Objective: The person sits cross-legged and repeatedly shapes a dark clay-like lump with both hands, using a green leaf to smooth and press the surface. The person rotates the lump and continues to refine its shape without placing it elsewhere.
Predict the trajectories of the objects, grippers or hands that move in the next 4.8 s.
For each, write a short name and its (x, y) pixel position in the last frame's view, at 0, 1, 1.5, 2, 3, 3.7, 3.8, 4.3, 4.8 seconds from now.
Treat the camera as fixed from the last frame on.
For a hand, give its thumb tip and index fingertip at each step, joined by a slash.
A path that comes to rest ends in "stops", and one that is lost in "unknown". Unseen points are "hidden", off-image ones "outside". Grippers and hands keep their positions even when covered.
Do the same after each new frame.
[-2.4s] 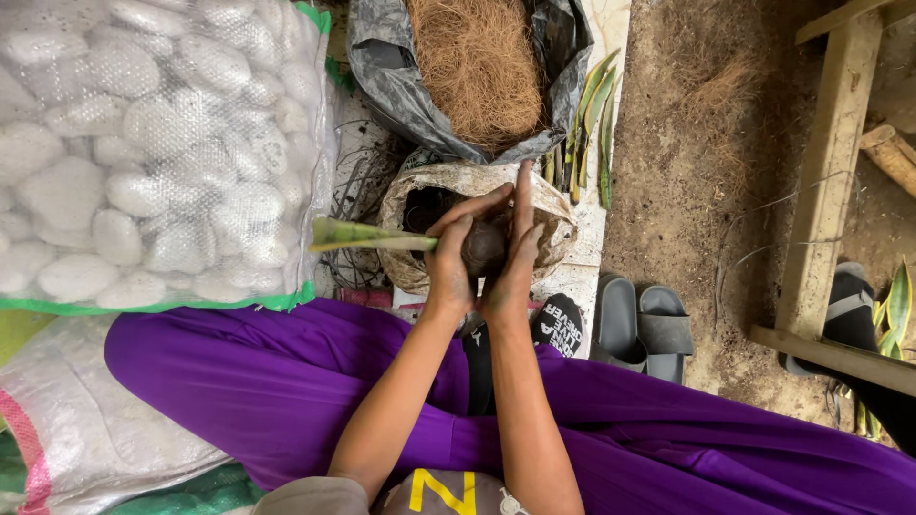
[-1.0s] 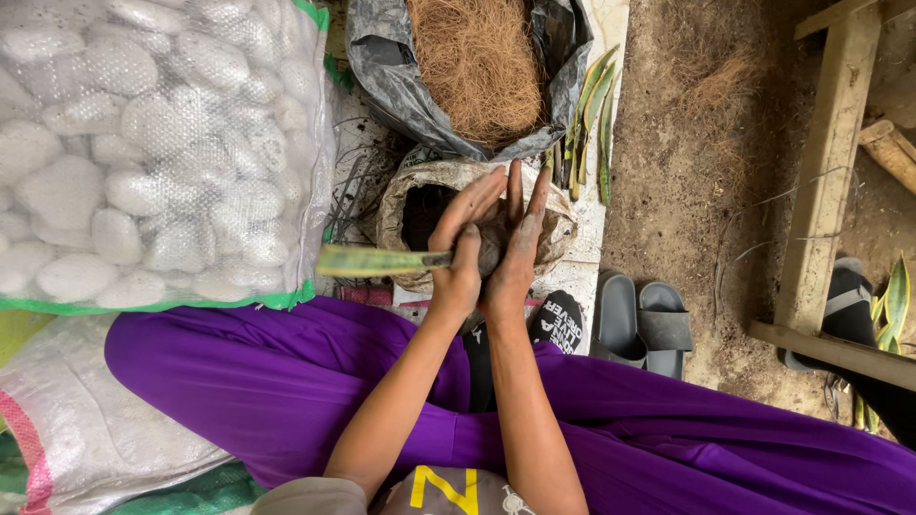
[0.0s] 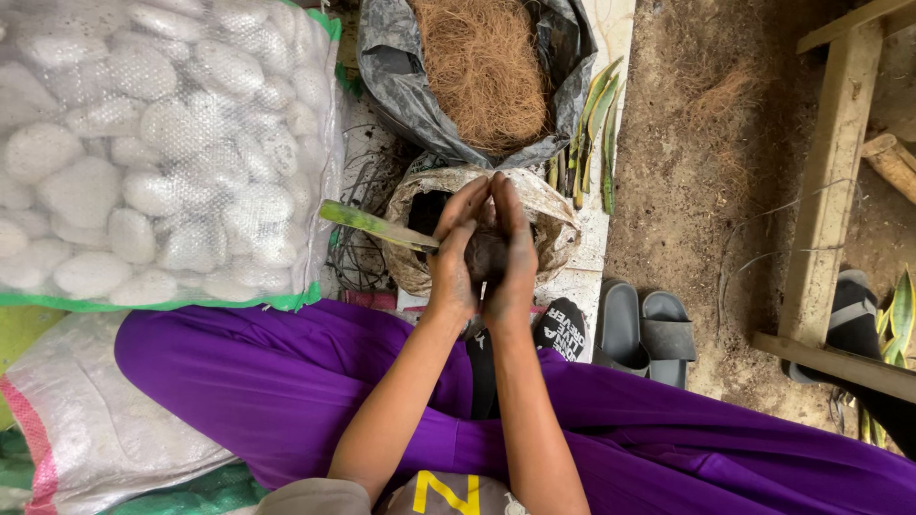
left hand: (475, 223)/(481, 179) (471, 212)/(482, 179) (484, 231)/(490, 172) (476, 210)/(482, 184) (483, 237)/(513, 207) (487, 221)/(497, 183) (487, 214)/(500, 184) (446, 202)/(483, 231) (467, 232)/(502, 214)
right hand: (521, 231)/(511, 185) (515, 234)/(512, 192) (534, 213)/(523, 177) (513, 233)/(521, 180) (552, 233)/(502, 196) (538, 231)/(534, 179) (546, 226)/(539, 174) (517, 228)/(511, 182) (501, 222)/(525, 183)

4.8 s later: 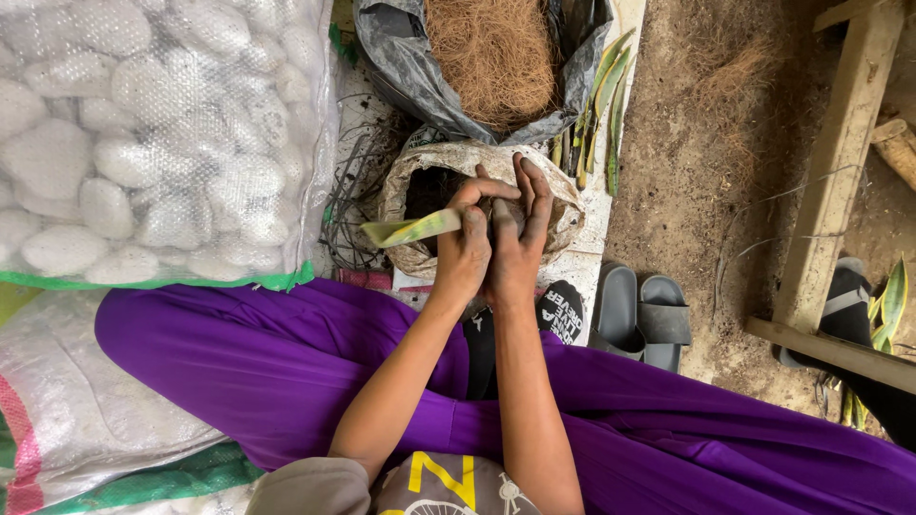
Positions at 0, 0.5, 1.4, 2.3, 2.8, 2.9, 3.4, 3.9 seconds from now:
left hand: (470, 213)/(505, 194) (458, 230)/(512, 183) (496, 227)/(509, 191) (499, 208)/(496, 198) (497, 209)/(498, 185) (479, 201)/(494, 182) (473, 190)/(479, 160) (477, 208)/(487, 155)
right hand: (504, 203)/(530, 161) (506, 199)/(526, 160) (541, 211)/(521, 161) (542, 204)/(513, 158) (526, 196)/(528, 156) (542, 202)/(524, 155) (497, 200)/(485, 203) (557, 198)/(518, 156)

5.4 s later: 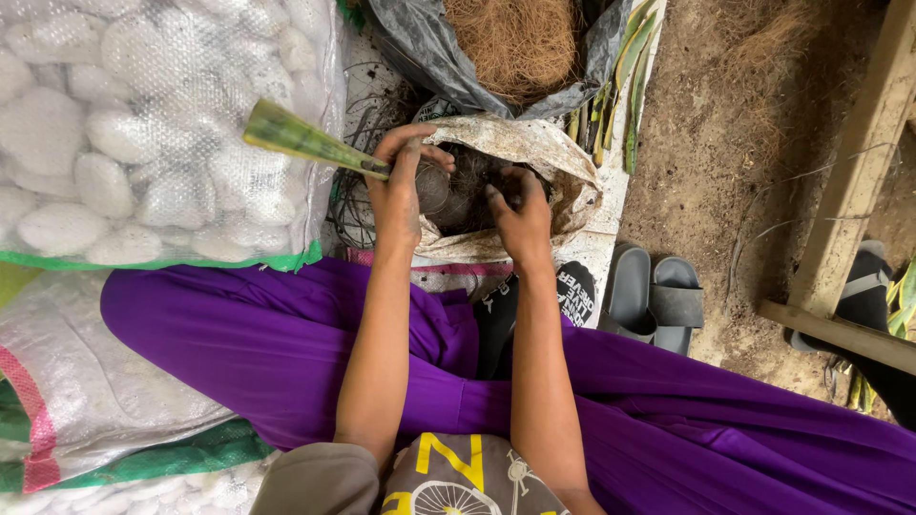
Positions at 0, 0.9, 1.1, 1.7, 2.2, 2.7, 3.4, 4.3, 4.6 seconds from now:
dark soil ball with green leaf: (428, 187) (421, 188) (418, 187) (452, 201) (464, 199) (475, 201) (439, 234) (456, 209) (464, 203)
left hand: (416, 140)/(432, 130) (418, 149)/(426, 133) (421, 147)/(425, 128) (481, 220)/(464, 167) (492, 213)/(476, 151) (504, 217)/(490, 166) (456, 226)/(449, 174) (462, 212)/(441, 148) (475, 192)/(458, 179)
right hand: (493, 192)/(510, 173) (434, 218)/(476, 175) (448, 208)/(481, 176) (503, 173)/(513, 175) (492, 168)/(540, 162) (502, 168)/(547, 158) (554, 153)/(532, 186) (520, 167)/(507, 161) (537, 162)/(508, 176)

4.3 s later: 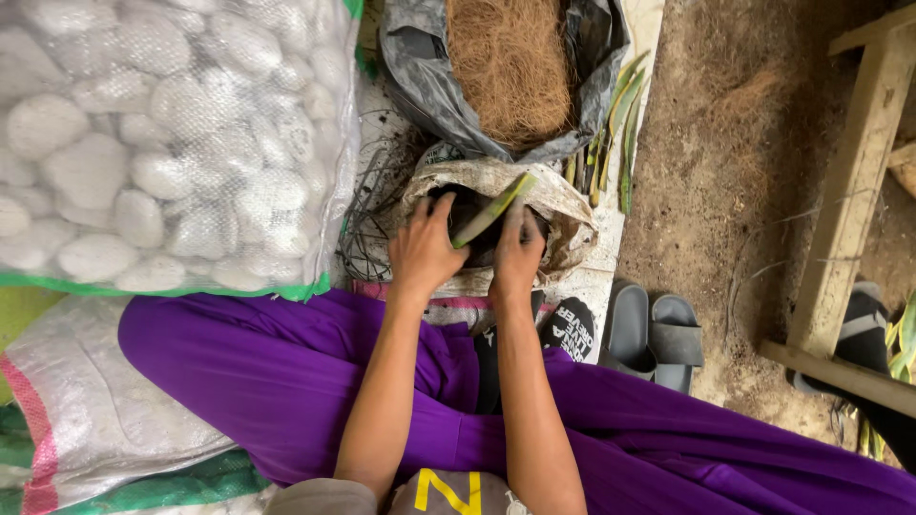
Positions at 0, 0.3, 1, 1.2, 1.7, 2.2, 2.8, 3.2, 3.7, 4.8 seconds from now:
dark soil ball with green leaf: (461, 246) (469, 240) (464, 240) (471, 229) (488, 231) (496, 223) (498, 231) (495, 226) (499, 234) (498, 236)
left hand: (466, 249)/(448, 188) (480, 230)/(464, 218) (476, 201)/(472, 197) (472, 192)/(482, 191) (498, 209)/(500, 184) (501, 217)/(495, 193) (500, 217)/(499, 202) (500, 210)/(491, 190) (504, 215)/(505, 198) (500, 217)/(497, 189)
right hand: (523, 208)/(510, 202) (539, 204)/(511, 215) (524, 213)/(528, 200) (522, 213)/(531, 198) (516, 210)/(513, 200) (538, 208)/(524, 195) (539, 209)/(527, 173) (531, 212)/(542, 183) (524, 218)/(563, 181) (530, 209)/(495, 211)

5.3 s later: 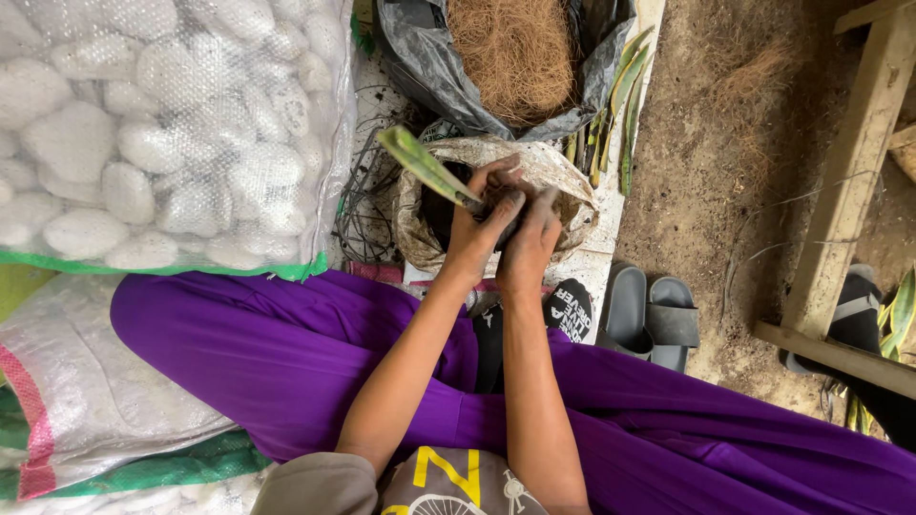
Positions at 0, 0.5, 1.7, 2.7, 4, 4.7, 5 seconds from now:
left hand: (516, 197)/(508, 158) (503, 205)/(515, 191) (503, 202)/(510, 154) (486, 190)/(500, 195) (502, 194)/(507, 189) (499, 197)/(510, 164) (487, 178)/(503, 163)
right hand: (549, 189)/(513, 184) (525, 198)/(569, 163) (523, 183)/(525, 156) (553, 187)/(514, 158) (544, 184)/(525, 156) (509, 195)/(492, 197) (536, 200)/(530, 178)

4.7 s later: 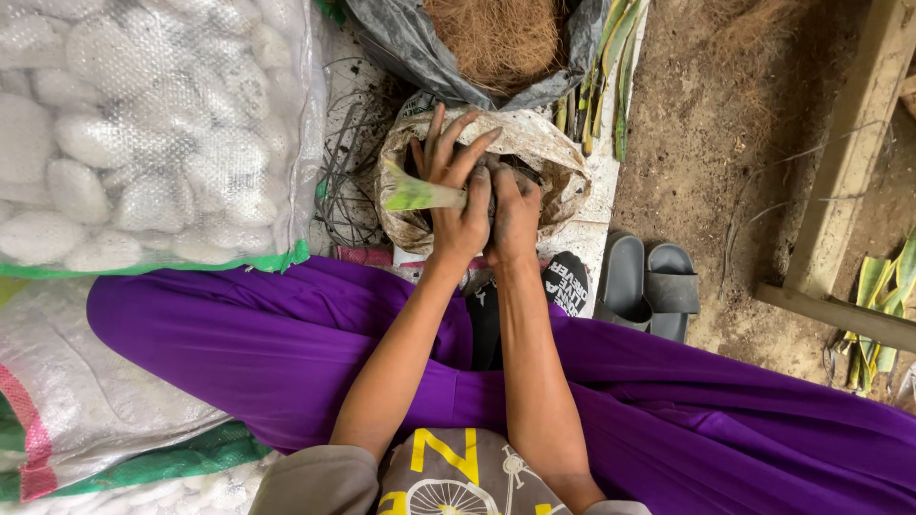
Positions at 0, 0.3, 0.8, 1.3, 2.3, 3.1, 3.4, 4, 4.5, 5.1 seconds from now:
left hand: (485, 169)/(495, 134) (471, 149)/(488, 133) (460, 160)/(490, 152) (476, 177)/(495, 128) (476, 172)/(481, 151) (476, 183)/(478, 142) (472, 175)/(459, 119) (481, 166)/(497, 149) (474, 176)/(502, 172) (475, 156)/(500, 142)
right hand: (497, 166)/(480, 170) (524, 170)/(517, 147) (547, 163)/(511, 127) (544, 157)/(516, 150) (494, 178)/(521, 128) (505, 169)/(503, 127) (531, 163)/(483, 168) (530, 168)/(535, 136) (545, 161)/(488, 139) (540, 172)/(528, 135)

